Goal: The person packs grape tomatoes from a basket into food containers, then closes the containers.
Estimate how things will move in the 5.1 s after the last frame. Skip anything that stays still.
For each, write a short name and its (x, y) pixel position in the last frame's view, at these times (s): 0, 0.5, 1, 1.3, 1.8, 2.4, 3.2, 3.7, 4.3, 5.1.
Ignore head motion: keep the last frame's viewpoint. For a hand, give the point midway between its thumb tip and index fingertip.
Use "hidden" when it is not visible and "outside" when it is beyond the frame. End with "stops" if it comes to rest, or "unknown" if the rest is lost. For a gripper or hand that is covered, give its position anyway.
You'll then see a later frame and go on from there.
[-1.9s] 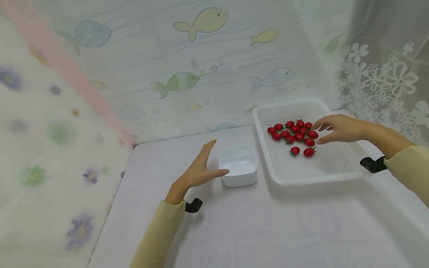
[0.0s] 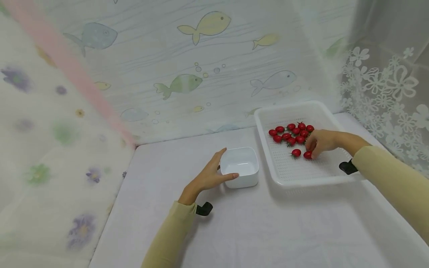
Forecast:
red grape tomato: (308, 155) (307, 156) (306, 156) (306, 156) (307, 156) (308, 154) (308, 148) (301, 145) (291, 145) (266, 146)
right hand: (308, 154) (306, 157) (305, 158) (306, 158) (306, 158) (306, 155) (306, 150) (299, 147) (289, 147) (265, 150)

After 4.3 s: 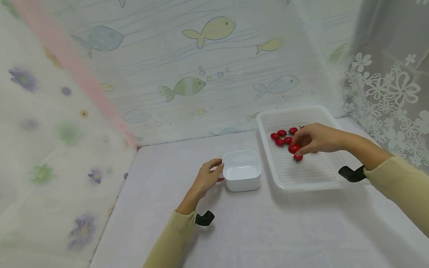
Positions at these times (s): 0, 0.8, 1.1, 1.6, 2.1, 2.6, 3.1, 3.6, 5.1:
red grape tomato: (294, 149) (270, 150) (258, 152) (240, 160) (233, 166) (232, 168) (231, 171) (228, 173) (227, 181)
right hand: (292, 151) (269, 154) (257, 155) (238, 162) (231, 169) (230, 170) (230, 172) (227, 174) (236, 169)

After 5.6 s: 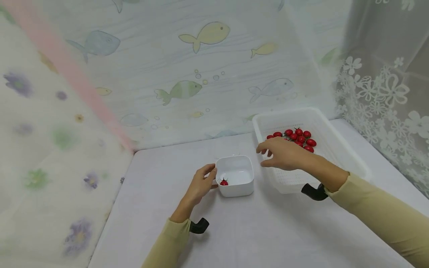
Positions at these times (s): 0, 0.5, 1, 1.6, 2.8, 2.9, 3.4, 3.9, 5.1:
red grape tomato: (294, 158) (294, 158) (294, 158) (294, 158) (294, 159) (293, 159) (292, 159) (288, 149) (282, 143)
right hand: (257, 160) (283, 149) (295, 145) (295, 149) (291, 160) (291, 161) (289, 161) (285, 151) (279, 147)

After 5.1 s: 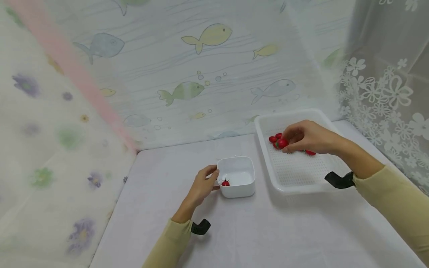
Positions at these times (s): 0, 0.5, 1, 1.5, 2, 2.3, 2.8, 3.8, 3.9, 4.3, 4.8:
red grape tomato: (283, 144) (272, 151) (257, 158) (245, 162) (233, 168) (229, 171) (227, 173) stops
right hand: (280, 148) (270, 156) (255, 161) (244, 165) (233, 170) (229, 174) (227, 175) (227, 176) (226, 174) (228, 178) (237, 172)

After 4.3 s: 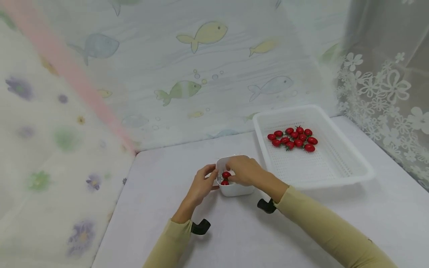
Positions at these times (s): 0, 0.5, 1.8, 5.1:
right hand: (226, 177) (236, 170) (280, 148) (304, 150)

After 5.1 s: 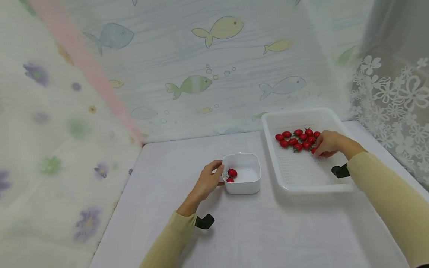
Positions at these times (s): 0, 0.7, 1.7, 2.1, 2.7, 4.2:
red grape tomato: (315, 151) (313, 149) (303, 144) (295, 143) (275, 148) (243, 170)
right hand: (314, 153) (312, 150) (298, 146) (290, 146) (273, 152) (241, 173)

